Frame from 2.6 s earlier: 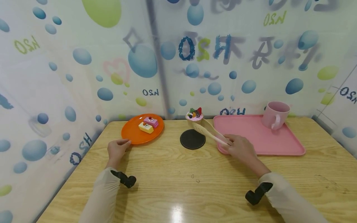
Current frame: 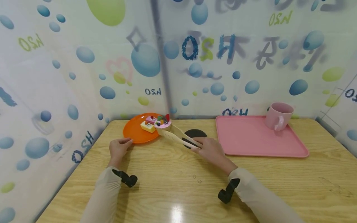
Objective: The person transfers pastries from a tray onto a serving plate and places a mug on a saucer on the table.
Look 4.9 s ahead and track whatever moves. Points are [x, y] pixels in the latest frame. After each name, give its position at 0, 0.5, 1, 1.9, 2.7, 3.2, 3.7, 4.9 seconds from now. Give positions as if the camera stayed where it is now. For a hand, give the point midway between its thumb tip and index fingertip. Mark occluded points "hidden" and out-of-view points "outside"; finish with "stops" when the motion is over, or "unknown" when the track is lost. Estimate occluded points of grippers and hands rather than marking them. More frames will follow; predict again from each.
round fruit-topped cupcake: [163, 125] [158, 124] [153, 125] [142, 129] [137, 130] stops
cream serving tongs: [191, 142] [187, 141] [181, 141] [170, 143] [164, 144] [162, 142] [160, 141] [160, 138]
right hand: [189, 144] [184, 143] [180, 143] [169, 145] [163, 146] [160, 145] [158, 144] [158, 142]

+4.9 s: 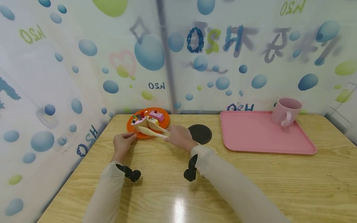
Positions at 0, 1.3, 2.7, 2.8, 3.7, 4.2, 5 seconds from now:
cream serving tongs: [164, 133] [166, 132] [176, 135] [177, 135] [189, 137] [195, 136] [203, 135]
right hand: [162, 137] [165, 137] [175, 137] [176, 138] [186, 139] [192, 138] [199, 136]

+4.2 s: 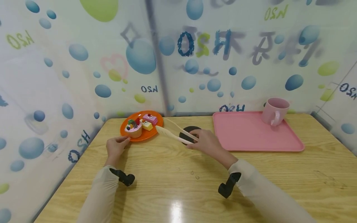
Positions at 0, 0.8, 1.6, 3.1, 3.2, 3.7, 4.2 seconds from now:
cream serving tongs: [188, 138] [196, 137] [209, 136] [239, 136] [241, 137] [251, 139] [258, 140]
right hand: [185, 140] [192, 137] [205, 136] [235, 135] [237, 135] [247, 137] [253, 138]

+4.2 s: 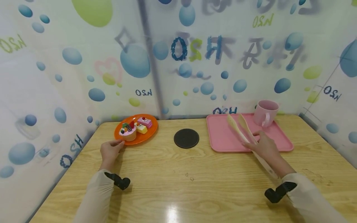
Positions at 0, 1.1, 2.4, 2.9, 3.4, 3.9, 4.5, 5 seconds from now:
cream serving tongs: [250, 141] [254, 147] stops
right hand: [245, 139] [249, 142] [263, 134] [269, 126] [268, 123] [262, 123] [263, 121] [263, 120]

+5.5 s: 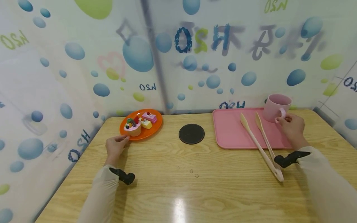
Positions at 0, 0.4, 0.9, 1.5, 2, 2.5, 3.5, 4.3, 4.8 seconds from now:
left hand: [124, 136] [124, 136] [124, 137] [124, 137] [124, 137] [126, 137] [138, 137] [153, 134] [163, 134]

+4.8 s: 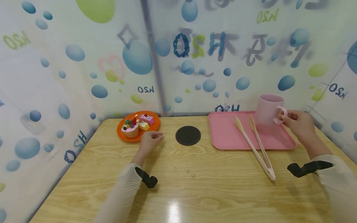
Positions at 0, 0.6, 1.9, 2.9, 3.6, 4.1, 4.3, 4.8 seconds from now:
pink mug: [270, 109] [269, 106] [241, 110] [209, 120] [198, 125] [190, 126] [189, 126] [187, 126]
left hand: [160, 136] [167, 136] [175, 134] stops

